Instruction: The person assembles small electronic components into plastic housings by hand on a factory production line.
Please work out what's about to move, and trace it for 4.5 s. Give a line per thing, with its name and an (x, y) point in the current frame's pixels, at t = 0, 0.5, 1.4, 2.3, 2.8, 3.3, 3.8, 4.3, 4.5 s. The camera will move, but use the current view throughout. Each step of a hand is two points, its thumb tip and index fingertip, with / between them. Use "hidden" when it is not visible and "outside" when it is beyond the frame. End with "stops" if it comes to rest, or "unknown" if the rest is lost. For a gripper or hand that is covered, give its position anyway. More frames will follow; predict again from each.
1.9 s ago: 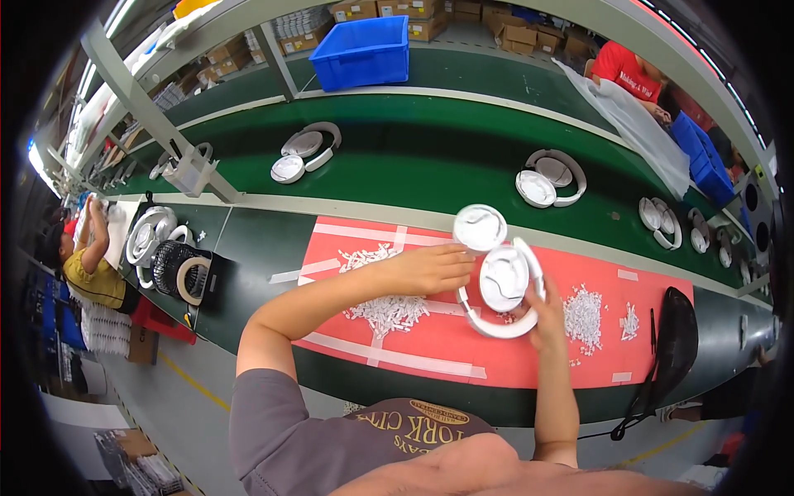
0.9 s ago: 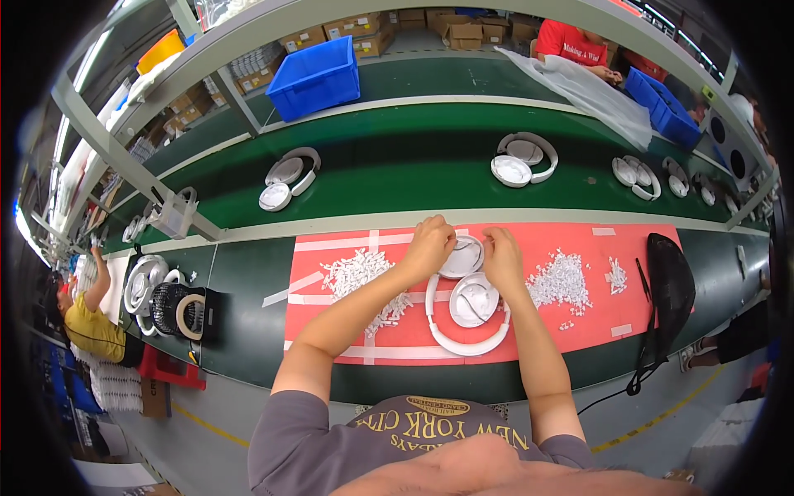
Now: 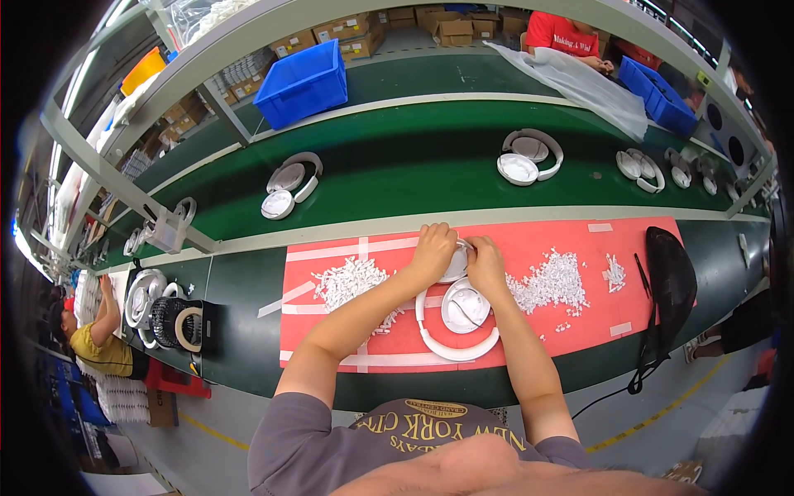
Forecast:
white headphones: (457, 299) (461, 298) (461, 297) (463, 296) (464, 294) (467, 291) (460, 291) (425, 295) (421, 297)
left hand: (454, 246)/(452, 243) (460, 239)/(456, 232) (460, 242)/(457, 236) (461, 240)/(458, 235) (452, 243)/(449, 239) (453, 235)/(449, 235) (457, 238)/(454, 234) (400, 244)/(397, 242) (383, 247)/(381, 250)
right hand: (472, 249)/(468, 243) (476, 248)/(472, 240) (476, 247)/(472, 241) (476, 239)/(474, 235) (468, 235)/(467, 234) (469, 230)/(465, 229) (505, 220)/(504, 217) (504, 268)/(500, 265) (499, 273)/(494, 268)

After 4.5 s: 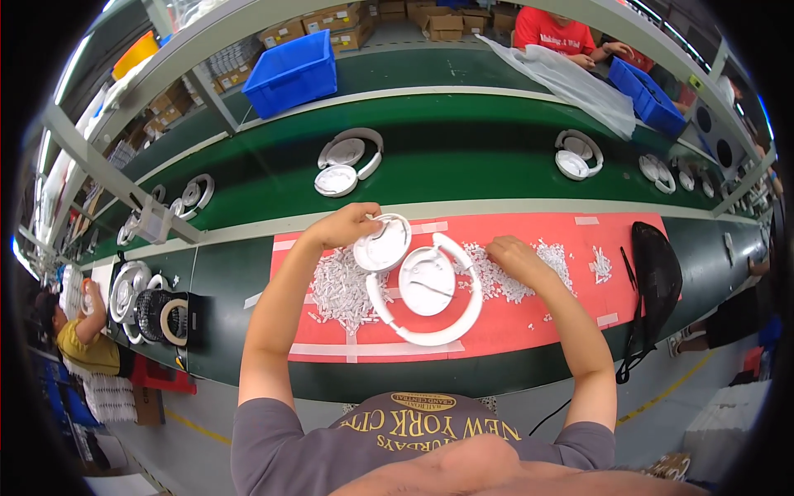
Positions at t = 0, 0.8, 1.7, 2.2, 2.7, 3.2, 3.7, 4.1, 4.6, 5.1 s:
white headphones: (419, 280) (456, 233) (439, 240) (437, 240) (438, 235) (437, 234) (436, 236) (437, 236) (443, 229) (489, 145)
white headphones: (349, 161) (349, 161) (349, 161) (349, 161) (349, 161) (349, 161) (349, 161) (349, 161) (349, 161) (415, 142)
left hand: (381, 229)/(379, 232) (432, 246)/(427, 234) (428, 249)/(421, 239) (427, 247)/(421, 239) (427, 240)/(418, 234) (426, 238)/(417, 231) (426, 239)/(417, 231) (424, 238)/(416, 231) (424, 225)/(421, 220) (449, 166)/(436, 157)
right hand: (495, 259)/(490, 253) (469, 224)/(469, 219) (450, 226)/(450, 223) (447, 223)/(445, 220) (443, 219)/(442, 214) (446, 218)/(446, 212) (448, 220)/(444, 214) (442, 218)/(443, 211) (445, 204)/(448, 194) (500, 181)/(500, 170)

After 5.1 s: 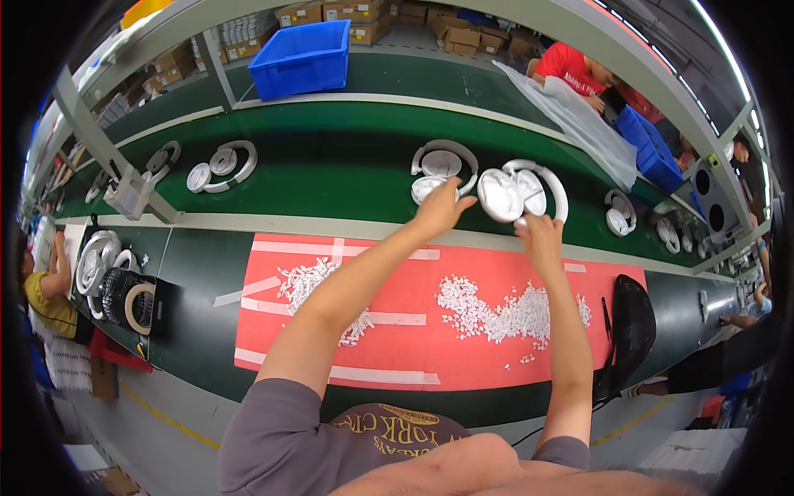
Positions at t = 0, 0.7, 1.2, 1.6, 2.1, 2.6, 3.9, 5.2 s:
white headphones: (522, 195) (596, 232) stops
white headphones: (443, 174) (420, 312) (419, 348) (429, 360) (444, 354) (444, 354) (465, 337) (464, 311)
left hand: (472, 206)/(458, 192) (354, 301)/(370, 298) (356, 307)/(349, 297) (345, 289)/(342, 290) (397, 354)/(402, 349) (427, 340)/(423, 333) (454, 279)/(452, 272) (416, 316)/(409, 321)
right hand: (521, 232)/(524, 220) (466, 279)/(459, 270) (455, 363)/(460, 350) (468, 367)/(478, 352) (416, 350)/(405, 347) (439, 335)/(437, 322) (491, 285)/(483, 276) (472, 305)/(472, 302)

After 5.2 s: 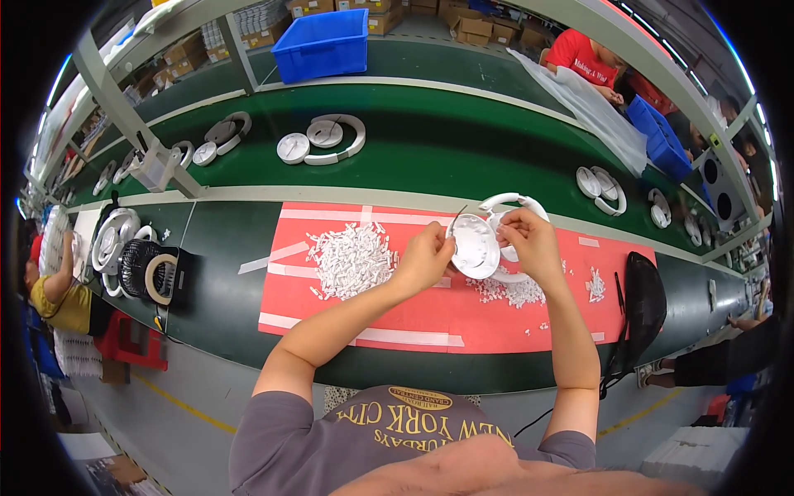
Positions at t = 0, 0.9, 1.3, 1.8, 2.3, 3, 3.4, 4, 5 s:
white headphones: (496, 238) (491, 236) (490, 236) (489, 235) (500, 217) (574, 167) stops
white headphones: (323, 139) (323, 139) (323, 139) (323, 139) (323, 139) (385, 123) (436, 183) (456, 291) (472, 296)
left hand: (454, 241)/(447, 248) (451, 239)/(440, 242) (449, 234)/(439, 238) (449, 228)/(439, 235) (458, 206)/(449, 215) (421, 142)/(416, 137) (443, 237)/(444, 231) (377, 233)/(380, 228) (441, 283)/(438, 280)
right hand: (504, 229)/(503, 227) (477, 222)/(479, 217) (479, 222)/(481, 220) (475, 214)/(478, 209) (486, 197)/(486, 189) (457, 231)/(456, 224) (501, 219)/(504, 209) (487, 315)/(505, 294) (454, 276)/(450, 272)

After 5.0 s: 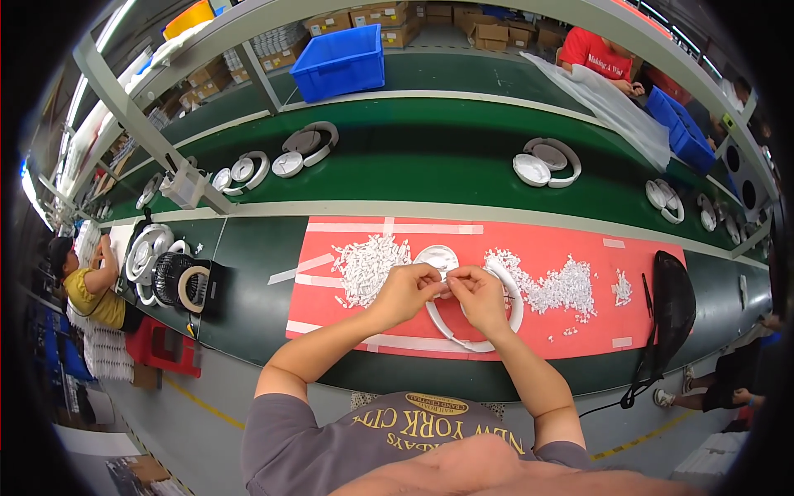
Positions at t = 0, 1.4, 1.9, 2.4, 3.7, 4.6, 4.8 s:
white headphones: (471, 298) (512, 281) (504, 277) (487, 283) (487, 240) (490, 169) (475, 157)
left hand: (441, 286)/(439, 283) (492, 227)/(490, 222) (468, 221)/(458, 224) (439, 236)/(434, 242) (459, 244)/(452, 248) (451, 174)/(453, 182) (453, 160)/(453, 166)
right hand: (453, 279)/(449, 275) (515, 231)/(508, 226) (546, 244)/(545, 241) (545, 243)/(543, 239) (481, 230)/(483, 226) (486, 231)/(491, 216) (450, 262)/(448, 248)

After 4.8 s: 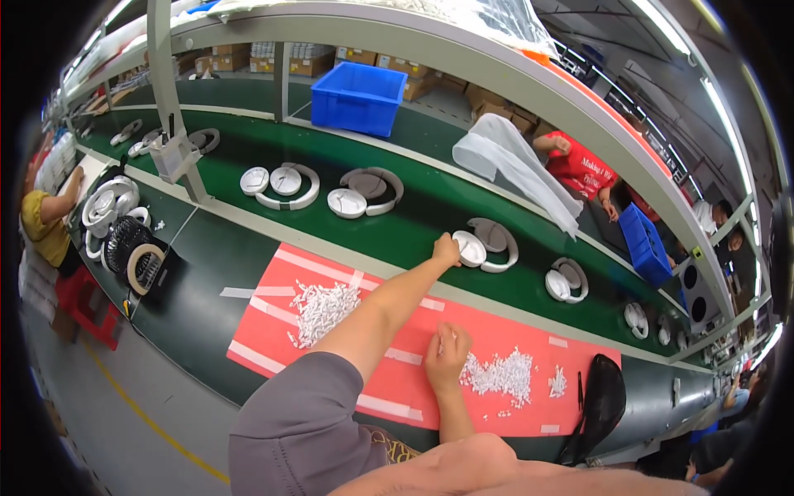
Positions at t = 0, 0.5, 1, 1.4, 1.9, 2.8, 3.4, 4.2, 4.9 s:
white headphones: (485, 246) (563, 268) stops
white headphones: (366, 192) (421, 221) (468, 351) (477, 362) (482, 364) (479, 361) (468, 359) (501, 335) (504, 325)
left hand: (458, 238)/(454, 243) (406, 245)/(408, 245) (397, 321)/(397, 311) (458, 339)/(458, 332) (476, 309)/(475, 307) (478, 310)/(481, 308) (469, 306)/(468, 304) (462, 312)/(455, 314) (467, 317)/(457, 317)
right hand: (443, 336)/(447, 324) (477, 322)/(486, 308) (480, 381)/(495, 371) (492, 365)/(512, 350) (503, 315)/(503, 312) (496, 323)/(494, 313) (510, 326)/(511, 319) (537, 307)/(537, 306) (488, 311)/(490, 310)

